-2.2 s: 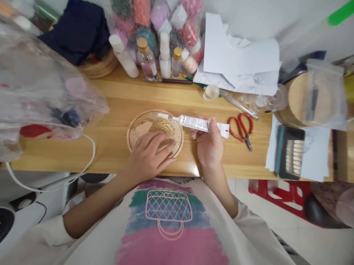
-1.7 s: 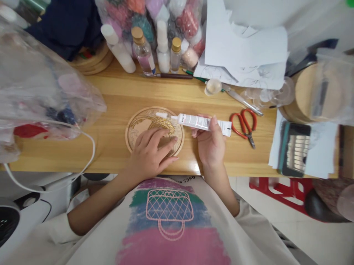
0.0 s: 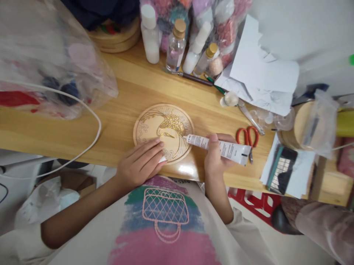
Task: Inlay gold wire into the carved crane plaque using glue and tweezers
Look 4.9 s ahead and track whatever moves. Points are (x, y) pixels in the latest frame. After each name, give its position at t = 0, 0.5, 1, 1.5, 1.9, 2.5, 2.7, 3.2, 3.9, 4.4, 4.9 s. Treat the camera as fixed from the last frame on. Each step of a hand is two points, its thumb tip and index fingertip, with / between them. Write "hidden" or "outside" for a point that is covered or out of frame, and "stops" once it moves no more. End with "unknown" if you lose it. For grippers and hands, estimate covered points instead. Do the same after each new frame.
white glue tube: (217, 147) (213, 163) (209, 161) (209, 160) (209, 160) (213, 162) (211, 161) (213, 161) (215, 161) (217, 162) (219, 164)
right hand: (214, 133)/(208, 139) (202, 151)/(199, 151) (200, 148)/(198, 150) (200, 147)/(196, 148) (201, 147)/(198, 148) (205, 149)/(203, 152) (202, 148)/(199, 149) (203, 147)/(200, 150) (207, 148)/(203, 150) (209, 148)/(204, 152) (212, 148)/(205, 152)

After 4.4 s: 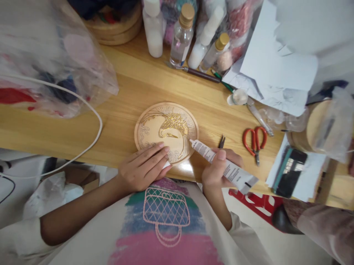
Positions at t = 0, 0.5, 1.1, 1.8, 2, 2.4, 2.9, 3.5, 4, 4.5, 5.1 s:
white glue tube: (224, 166) (226, 168) (226, 169) (232, 171) (229, 167) (227, 167) (229, 166) (224, 162) (227, 160) (248, 151) (281, 173)
small white glue cap: (166, 164) (167, 164) (167, 164) (167, 164) (166, 164) (165, 164) (165, 164) (163, 164) (163, 165) (182, 163) hidden
left hand: (168, 165)/(172, 157) (169, 165)/(170, 157) (169, 165)/(170, 156) (170, 164)/(170, 156) (170, 165)/(169, 157) (169, 166)/(169, 157) (168, 166)/(172, 158) (169, 167)/(170, 160) (169, 166)/(171, 158) (181, 151)/(190, 151) (252, 194)/(230, 200)
right hand: (215, 151)/(209, 154) (218, 151)/(211, 154) (223, 154)/(213, 158) (230, 156)/(218, 161) (226, 151)/(219, 158) (224, 151)/(216, 159) (223, 150)/(217, 159) (221, 147)/(215, 157) (219, 145)/(216, 155) (253, 133)/(243, 140) (277, 136)/(262, 150)

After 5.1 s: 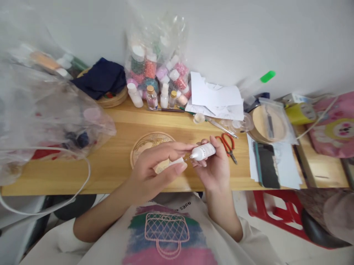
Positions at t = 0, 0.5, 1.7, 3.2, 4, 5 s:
white glue tube: (204, 152) (203, 153) (175, 124) (161, 113) stops
small white glue cap: (178, 161) (176, 161) hidden (134, 114) stops
black tweezers: (193, 153) (193, 153) (193, 153) (210, 169) (184, 164) (184, 165)
left hand: (185, 163)/(183, 173) (185, 164)/(185, 171) (165, 127)/(168, 124) (184, 127)/(183, 126) (175, 123)/(185, 127) (178, 121)/(184, 126)
right hand: (209, 135)/(206, 145) (208, 136)/(202, 146) (197, 138)/(195, 135) (206, 165)/(202, 174) (177, 163)/(177, 157) (177, 161)/(175, 157)

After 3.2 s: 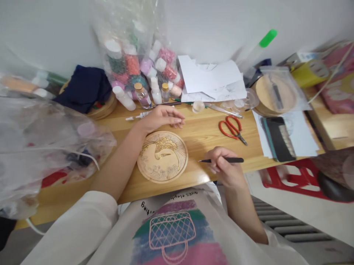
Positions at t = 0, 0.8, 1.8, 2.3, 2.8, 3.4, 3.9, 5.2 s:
black tweezers: (222, 160) (194, 159) (194, 160) (193, 161) (193, 161) (192, 160) (204, 156) (199, 159)
left hand: (184, 121)/(183, 119) (174, 119)/(185, 119) (177, 115)/(184, 119) (177, 115)/(185, 119) (178, 114)/(186, 120) (178, 116)/(186, 120) (178, 114)/(184, 119) (173, 166)/(175, 147)
right hand: (217, 157)/(214, 166) (186, 158)/(184, 153) (185, 157)/(183, 153) (184, 157)/(182, 153) (184, 157)/(181, 153) (183, 157)/(181, 153) (193, 151)/(193, 150) (187, 158)/(187, 155)

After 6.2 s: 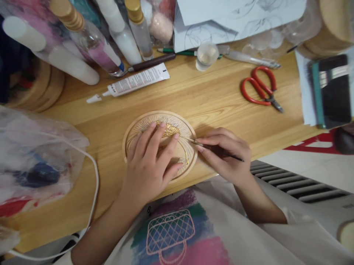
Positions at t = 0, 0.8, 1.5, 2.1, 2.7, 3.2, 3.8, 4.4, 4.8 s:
black tweezers: (216, 149) (224, 148) (217, 151) (218, 150) (217, 150) (217, 151) (217, 151) (225, 149) (221, 150)

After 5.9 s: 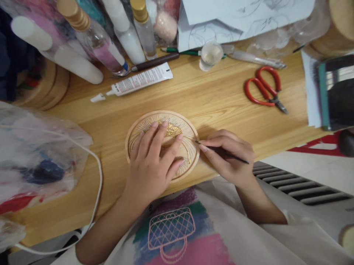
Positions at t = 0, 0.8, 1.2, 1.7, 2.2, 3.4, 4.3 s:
black tweezers: (221, 152) (225, 151) (231, 146) (189, 108) (196, 100) (209, 137) (210, 138)
left hand: (179, 158)/(182, 138) (181, 157)/(182, 137) (174, 154)/(175, 136) (183, 171)/(175, 151) (200, 181)/(193, 160) (193, 172)/(188, 159) (194, 172)/(188, 158)
right hand: (202, 147)/(199, 147) (203, 147)/(203, 146) (208, 143)/(209, 141) (169, 118)/(170, 118) (172, 111)/(172, 108) (196, 148)/(193, 148) (197, 149)/(192, 149)

